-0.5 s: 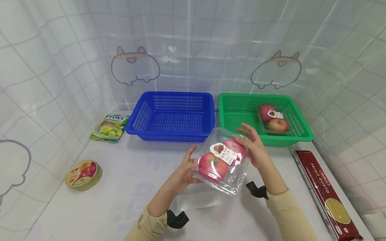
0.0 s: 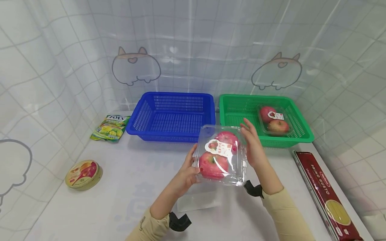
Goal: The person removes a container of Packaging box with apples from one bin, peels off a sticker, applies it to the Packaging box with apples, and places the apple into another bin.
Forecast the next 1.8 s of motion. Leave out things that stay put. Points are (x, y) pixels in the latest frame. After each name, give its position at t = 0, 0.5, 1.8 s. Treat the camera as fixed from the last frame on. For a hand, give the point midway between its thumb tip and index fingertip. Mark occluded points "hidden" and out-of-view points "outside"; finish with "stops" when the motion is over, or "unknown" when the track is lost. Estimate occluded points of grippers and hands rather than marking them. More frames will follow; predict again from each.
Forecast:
clear plastic box of red apples: (221, 155) (210, 138) (241, 114)
left hand: (193, 157) (186, 146) (215, 133)
right hand: (238, 125) (227, 141) (254, 117)

